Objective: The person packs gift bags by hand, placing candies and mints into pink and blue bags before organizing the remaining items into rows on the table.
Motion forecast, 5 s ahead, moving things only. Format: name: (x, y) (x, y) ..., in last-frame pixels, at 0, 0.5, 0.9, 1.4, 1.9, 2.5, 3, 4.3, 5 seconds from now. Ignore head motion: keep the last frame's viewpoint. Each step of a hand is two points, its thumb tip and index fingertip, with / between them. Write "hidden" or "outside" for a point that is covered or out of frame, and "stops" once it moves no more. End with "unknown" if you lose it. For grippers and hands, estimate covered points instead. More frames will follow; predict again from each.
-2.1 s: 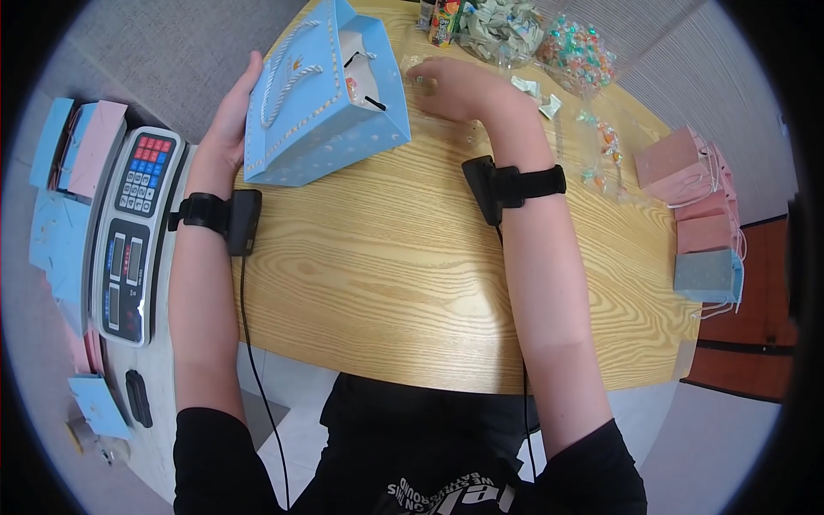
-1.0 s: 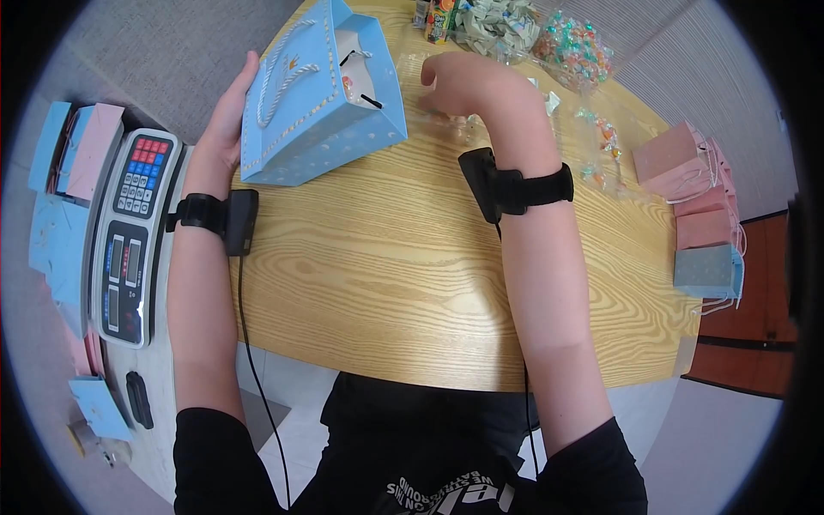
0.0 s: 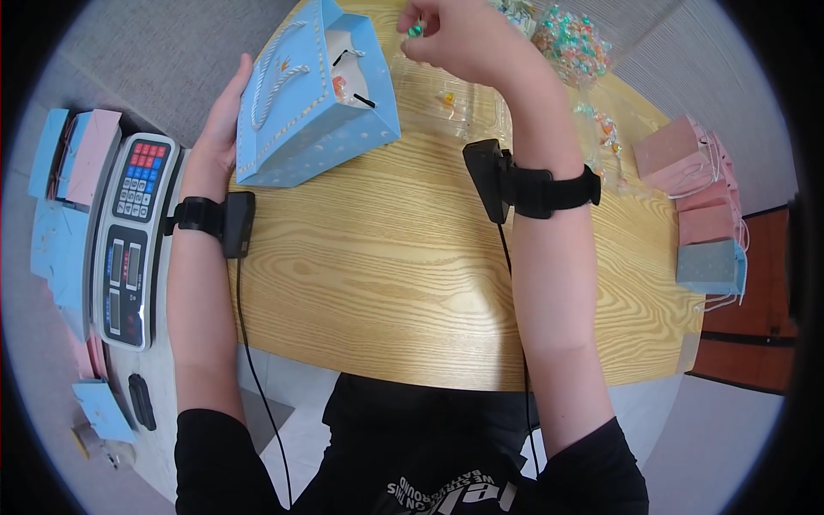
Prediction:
blue paper gift bag: (315, 100) (299, 114) (306, 102) (308, 103) (295, 116) (475, 222) (464, 253) (471, 249) (495, 251)
yellow wrapped candy: (447, 99) (447, 99) (447, 99) (447, 99) (447, 99) (494, 264) (481, 286) (488, 282) (511, 286)
handful of colorful wrapped candies: (605, 127) (605, 127) (605, 127) (605, 127) (605, 127) (605, 127) (588, 118) (593, 121) (587, 126)
left hand: (247, 59)/(287, 68) (252, 58)/(290, 69) (255, 60)/(294, 74) (251, 59)/(292, 72) (248, 57)/(287, 66) (436, 93)/(480, 143) (443, 121)/(471, 161) (447, 119)/(478, 163) (483, 123)/(505, 171)
right hand: (425, 38)/(415, 27) (345, 39)/(344, 26) (443, 61)/(435, 50) (413, 42)/(397, 32) (383, 24)/(370, 3) (628, 164)/(625, 155) (606, 135)/(608, 120) (602, 139)/(598, 116) (586, 139)/(579, 127)

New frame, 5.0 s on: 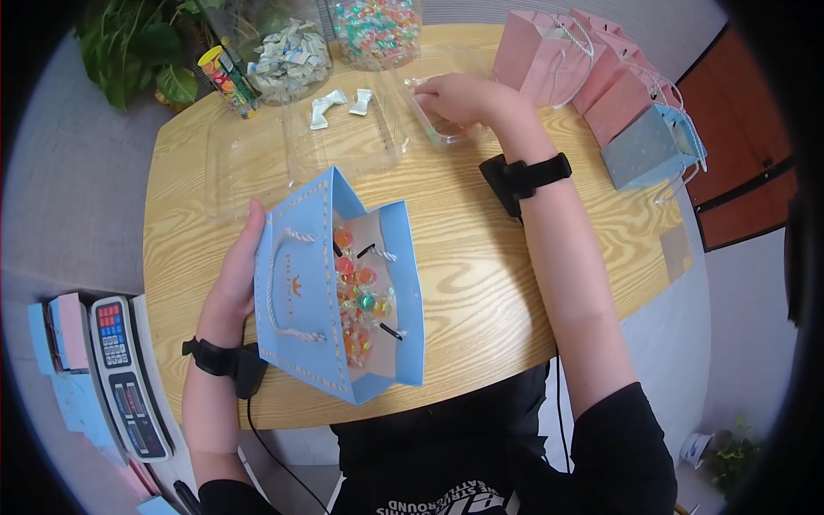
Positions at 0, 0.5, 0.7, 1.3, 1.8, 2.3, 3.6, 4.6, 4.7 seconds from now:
blue paper gift bag: (335, 288) (335, 288) (335, 287) (337, 287) (336, 287) (336, 277) (340, 244) (386, 254) (385, 248)
handful of colorful wrapped candies: (428, 95) (426, 101) (433, 94) (441, 105) (442, 109) hidden hidden hidden hidden
left hand: (258, 194)/(312, 213) (256, 196)/(305, 211) (252, 198)/(306, 210) (250, 200)/(311, 209) (244, 199)/(309, 206) (248, 196)/(317, 201) (243, 201)/(295, 198) (322, 268)/(321, 192) (327, 262)/(320, 212)
right hand: (421, 112)/(417, 102) (434, 115)/(421, 99) (441, 104)/(431, 88) (459, 145)/(429, 98) (450, 125)/(445, 119) (451, 125)/(448, 119) (342, 162)/(325, 131) (517, 57)/(509, 41) (490, 66)/(490, 46)

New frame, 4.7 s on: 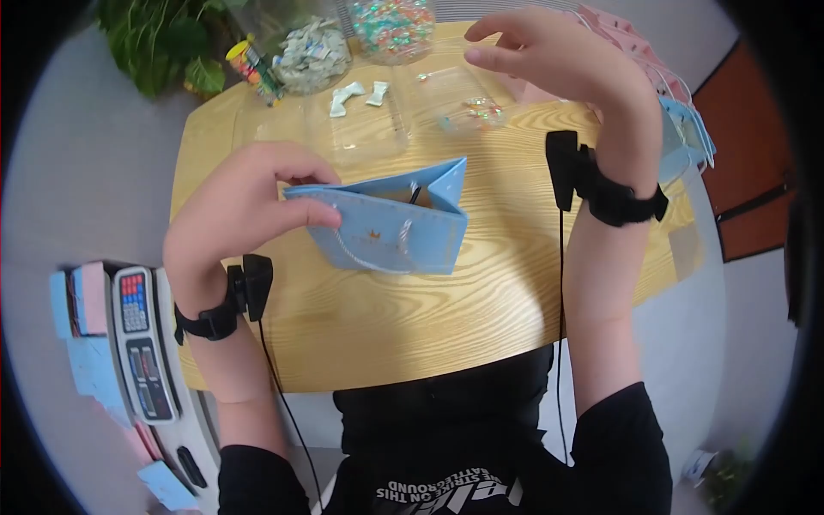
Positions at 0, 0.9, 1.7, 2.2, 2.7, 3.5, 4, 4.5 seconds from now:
blue paper gift bag: (386, 221) (367, 218) (469, 215) (611, 160) (586, 104) (583, 93) stops
left hand: (332, 229)/(329, 187) (311, 223)/(303, 200) (423, 207)/(412, 152) (614, 115)/(600, 87) (582, 92)/(576, 78) (374, 252)/(352, 233) (377, 245)/(363, 220) (376, 245)/(361, 214)
right hand: (482, 59)/(488, 42) (395, 211)/(411, 175) (507, 193)/(510, 166) (633, 136)/(639, 121) (611, 79)/(600, 55) (431, 238)/(414, 208) (425, 242)/(407, 206) (447, 154)/(456, 125)

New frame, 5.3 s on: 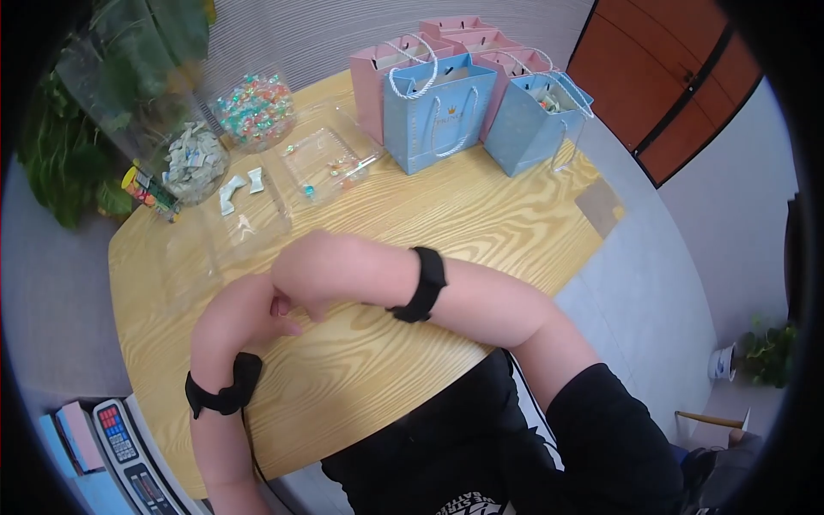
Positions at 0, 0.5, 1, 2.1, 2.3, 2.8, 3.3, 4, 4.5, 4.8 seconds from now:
blue paper gift bag: (537, 124) (537, 124) (537, 124) (494, 188) (416, 225) (340, 272) (295, 283) (152, 277) (165, 249) (100, 258)
left hand: (292, 335)/(276, 308) (293, 334)/(284, 307) (294, 332)/(278, 310) (311, 340)/(307, 279) (325, 349)/(311, 270) (289, 357)/(259, 337) (214, 311)/(209, 302) (82, 264)/(81, 264) (31, 276)/(39, 279) (18, 282)/(30, 290)
right hand: (319, 303)/(299, 291) (326, 320)/(313, 302) (325, 303)/(322, 286) (529, 150)/(528, 152) (461, 182)/(470, 181) (380, 207)/(370, 211) (351, 187)/(351, 202) (179, 149)/(195, 74) (228, 109)/(238, 109) (174, 196)/(159, 209)

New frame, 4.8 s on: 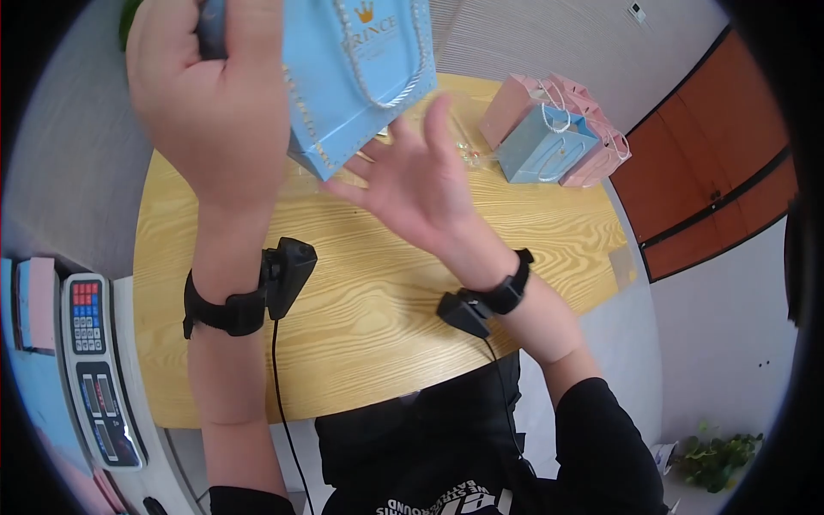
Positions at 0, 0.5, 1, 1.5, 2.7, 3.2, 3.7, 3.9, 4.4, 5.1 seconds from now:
blue paper gift bag: (354, 71) (425, 67) (488, 64) (449, 75) (440, 92) (436, 95) (428, 100) (428, 100) (431, 108) (438, 106)
left hand: outside (364, 40)/(350, 14) (369, 172)/(351, 158) (364, 151)/(343, 117) (355, 147)/(335, 122) (360, 148)/(337, 121) (366, 151)/(341, 111) (367, 150)/(345, 109) stops
right hand: (455, 90)/(360, 87) (489, 47)/(419, 27) (528, 47)/(496, 48) (488, 49)/(472, 59) (471, 54)/(458, 57) (457, 48)/(457, 42) (441, 48)/(467, 14) (437, 48)/(468, 11) (440, 57)/(465, 11) (442, 54)/(474, 10)

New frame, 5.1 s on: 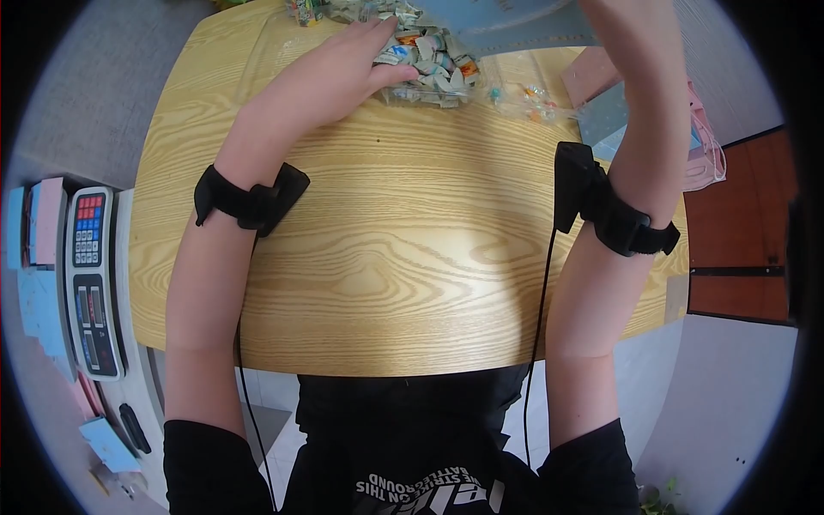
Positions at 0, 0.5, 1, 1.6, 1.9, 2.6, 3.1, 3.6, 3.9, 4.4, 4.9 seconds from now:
blue paper gift bag: (509, 21) outside outside outside outside outside outside outside outside outside (582, 7)
left hand: (408, 66)/(394, 19) (415, 57)/(406, 16) (495, 81)/(489, 24) (487, 61)/(457, 24) (479, 53)/(450, 17) outside outside (474, 26)/outside (528, 42)/(505, 2) (474, 41)/(460, 20) (497, 63)/outside

